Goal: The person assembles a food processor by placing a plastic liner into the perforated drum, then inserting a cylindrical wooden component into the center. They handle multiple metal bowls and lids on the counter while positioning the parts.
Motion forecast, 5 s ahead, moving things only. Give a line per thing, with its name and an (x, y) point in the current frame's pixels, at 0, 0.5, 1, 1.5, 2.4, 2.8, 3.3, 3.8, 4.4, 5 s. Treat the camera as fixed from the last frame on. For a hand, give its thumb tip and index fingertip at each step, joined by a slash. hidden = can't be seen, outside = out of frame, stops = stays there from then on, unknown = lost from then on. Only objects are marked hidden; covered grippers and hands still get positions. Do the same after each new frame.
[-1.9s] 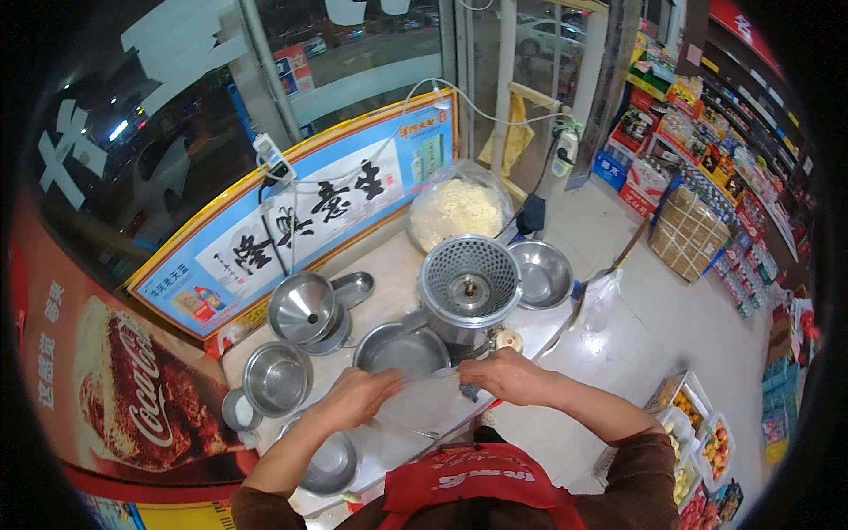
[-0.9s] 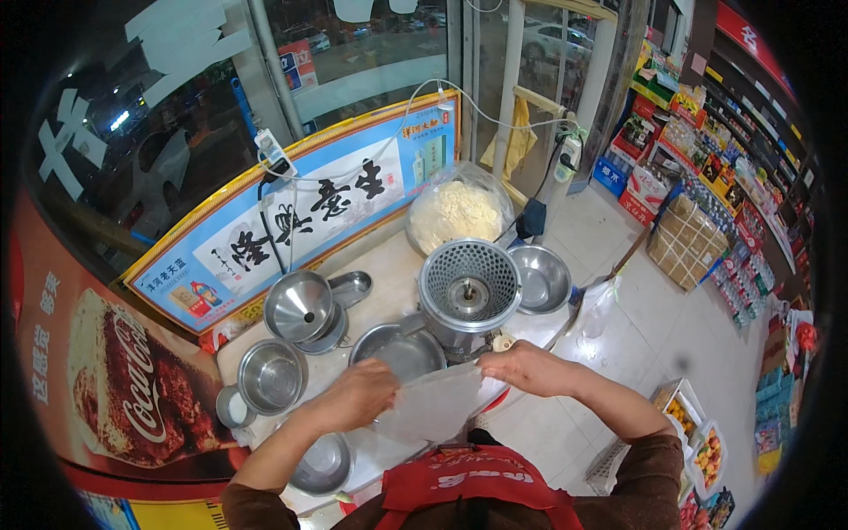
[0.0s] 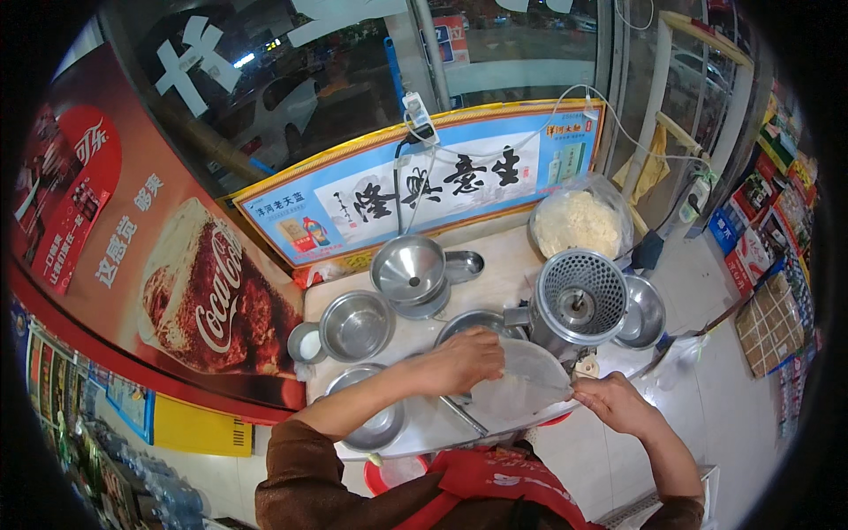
translucent white mesh liner: (517, 380) (524, 358) (524, 359) (517, 361) (520, 324) (525, 311) (516, 343) (522, 313) (514, 340) (526, 311)
left hand: (492, 381)/(489, 373) (481, 333)/(476, 325) (499, 334)/(491, 331) (489, 336)/(487, 334) (458, 288)/(468, 304) (451, 277)/(462, 285) (496, 294)/(488, 315) (449, 277)/(461, 283) (493, 297)/(487, 309) (456, 268)/(466, 285)
right hand: (577, 397)/(576, 398) (589, 374)/(582, 376) (575, 369)/(566, 374) (571, 362)/(567, 370) (584, 305)/(579, 314) (591, 322)/(575, 335) (540, 304)/(542, 303) (589, 306)/(576, 313) (560, 317)/(560, 297) (583, 323)/(571, 332)

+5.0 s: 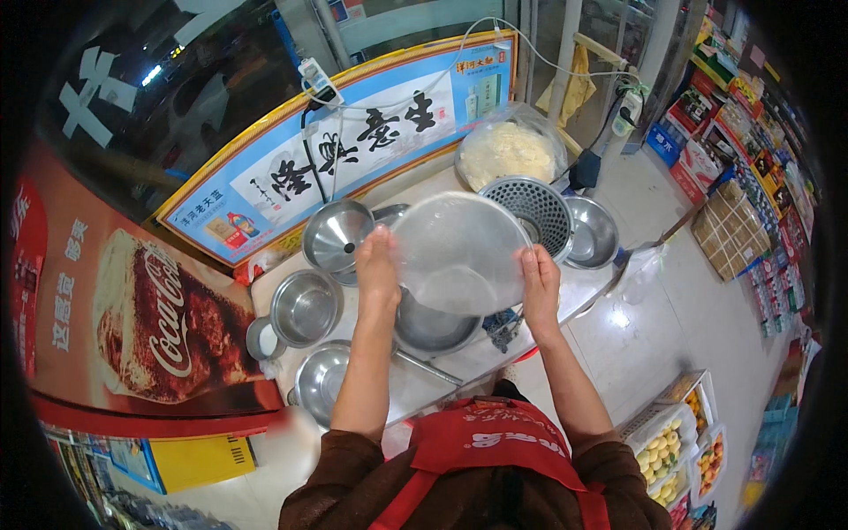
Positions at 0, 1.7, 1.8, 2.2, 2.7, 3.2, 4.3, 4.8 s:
translucent white mesh liner: (460, 252) (489, 323) (489, 324) (489, 356) (484, 304) (456, 243) (472, 273) (476, 346)
left hand: (376, 223)/(391, 238) (452, 286)/(445, 304) (451, 286)/(445, 304) (469, 326)/(457, 333) (453, 266)/(448, 281) (385, 223)/(397, 230) (422, 248)/(420, 261) (464, 313)/(451, 319)
right hand: (525, 252)/(515, 263) (526, 281)/(521, 278) (527, 283)/(522, 280) (510, 320)/(501, 312) (503, 262)/(504, 264) (513, 278)/(496, 281) (538, 257)/(529, 247) (501, 308)/(507, 313)

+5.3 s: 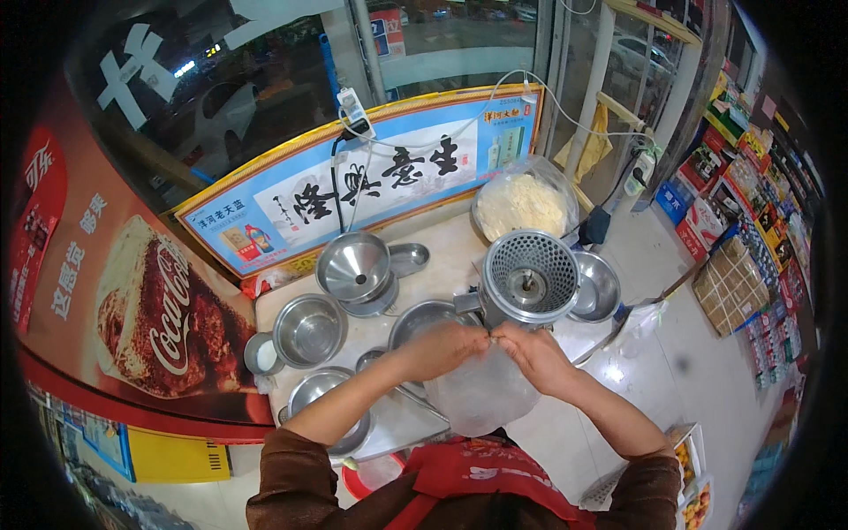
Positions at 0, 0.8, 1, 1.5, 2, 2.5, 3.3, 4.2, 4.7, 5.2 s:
translucent white mesh liner: (482, 388) (497, 377) (493, 392) (486, 395) (482, 336) (489, 357) (491, 413) (493, 356) (493, 370) (499, 352)
left hand: (478, 347)/(476, 345) (461, 347)/(444, 360) (471, 369)/(459, 377) (479, 353)/(470, 366) (424, 291)/(429, 311) (468, 331)/(463, 337) (485, 379)/(471, 381) (466, 312)/(456, 322) (486, 329)/(483, 324) (478, 322)/(478, 309)
right hand: (506, 337)/(501, 338) (533, 347)/(524, 341) (518, 365)/(508, 359) (489, 360)/(493, 352) (541, 301)/(532, 313) (525, 327)/(524, 311) (500, 380)/(499, 376) (539, 323)/(533, 314) (525, 332)/(520, 324) (548, 319)/(542, 320)

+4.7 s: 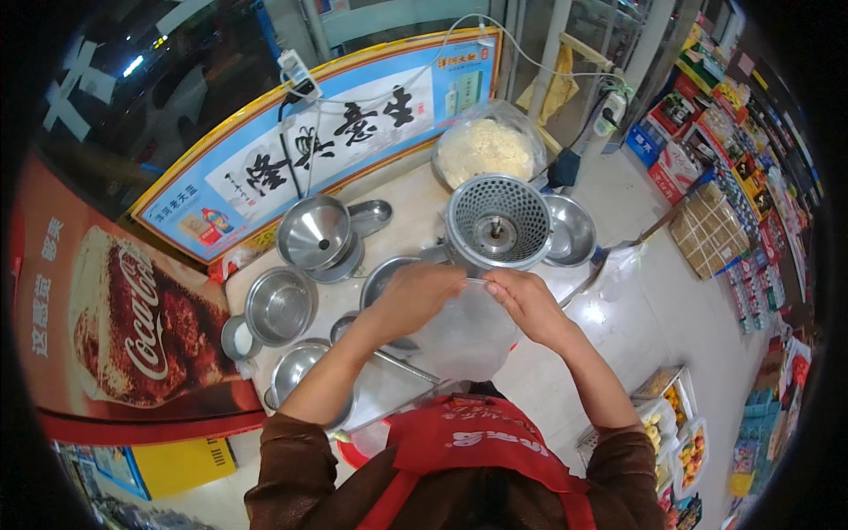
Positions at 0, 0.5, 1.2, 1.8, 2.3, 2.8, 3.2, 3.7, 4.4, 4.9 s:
translucent white mesh liner: (466, 330) (470, 310) (476, 320) (475, 338) (460, 272) (445, 254) (464, 302) (473, 324) (477, 332) (472, 316)
left hand: (453, 286)/(450, 280) (443, 280)/(443, 264) (458, 283)/(458, 279) (464, 308)/(465, 310) (391, 223)/(409, 238) (397, 233)/(409, 239) (447, 272)/(448, 263) (459, 293)/(460, 285) (476, 295)/(475, 293) (440, 280)/(441, 286)
right hand: (497, 286)/(491, 277) (521, 270)/(514, 272) (523, 288)/(515, 279) (508, 309)/(498, 301) (528, 237)/(514, 244) (514, 255)/(505, 246) (490, 270)/(481, 264) (501, 291)/(495, 281) (496, 299)/(492, 290) (497, 275)/(495, 274)

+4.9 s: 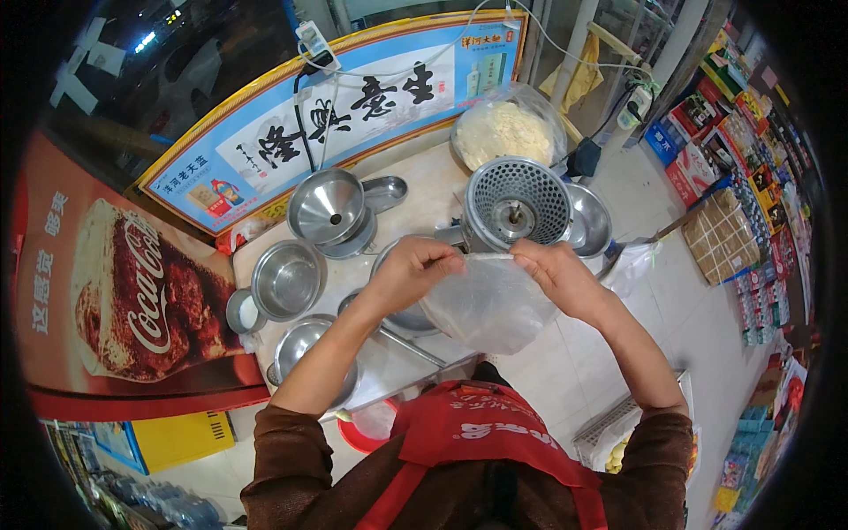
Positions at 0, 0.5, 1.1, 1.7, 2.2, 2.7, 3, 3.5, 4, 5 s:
translucent white mesh liner: (489, 302) (487, 315) (472, 202) (482, 277) (482, 299) (457, 278) (466, 291) (463, 289) (472, 309) (486, 312)
left hand: (459, 262)/(458, 269) (477, 281)/(475, 283) (396, 181)/(409, 190) (460, 232)/(455, 249) (485, 253)/(472, 268) (449, 237)/(446, 246) (458, 242)/(455, 217) (431, 247)/(440, 238) (461, 270)/(461, 268) (479, 271)/(480, 272)
right hand: (517, 261)/(516, 261) (504, 278)/(506, 272) (544, 216)/(529, 226) (515, 231)/(513, 227) (506, 251)/(510, 253) (532, 257)/(523, 245) (502, 256)/(499, 241) (517, 258)/(508, 254) (521, 280)/(504, 256) (524, 280)/(506, 260)

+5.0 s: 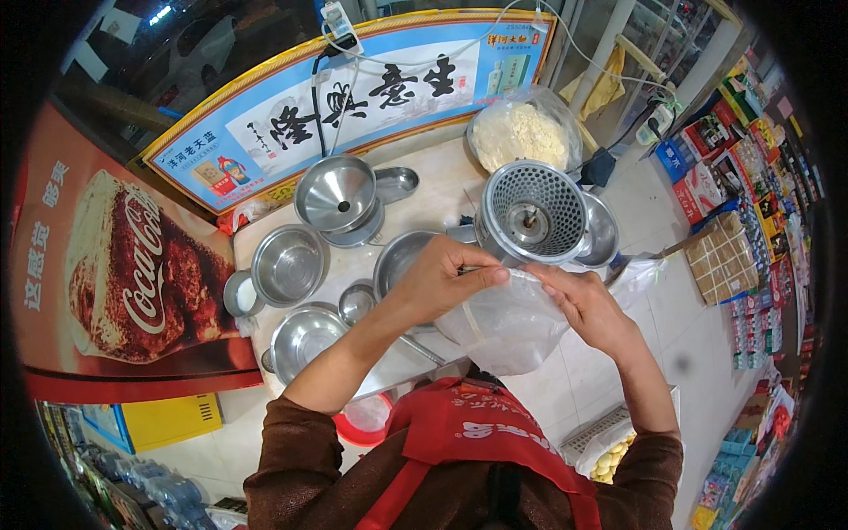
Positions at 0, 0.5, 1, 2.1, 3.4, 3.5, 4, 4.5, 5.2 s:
translucent white mesh liner: (504, 319) (483, 259) (483, 296) (436, 330) (470, 217) (483, 214) (613, 204) (676, 258) (666, 247)
left hand: (501, 278)/(501, 278) (422, 197)/(435, 204) (478, 263)/(480, 257) (415, 279)/(422, 288) (475, 215)/(468, 192) (484, 214)/(474, 190) (512, 258)/(518, 236) (537, 277)/(541, 260) (514, 264)/(518, 253)
right hand: (544, 291)/(527, 268) (558, 257)/(538, 266) (517, 264)/(512, 254) (481, 310)/(478, 303) (520, 261)/(516, 232) (529, 253)/(524, 226) (647, 245)/(638, 234) (686, 298)/(684, 288) (680, 288)/(677, 278)

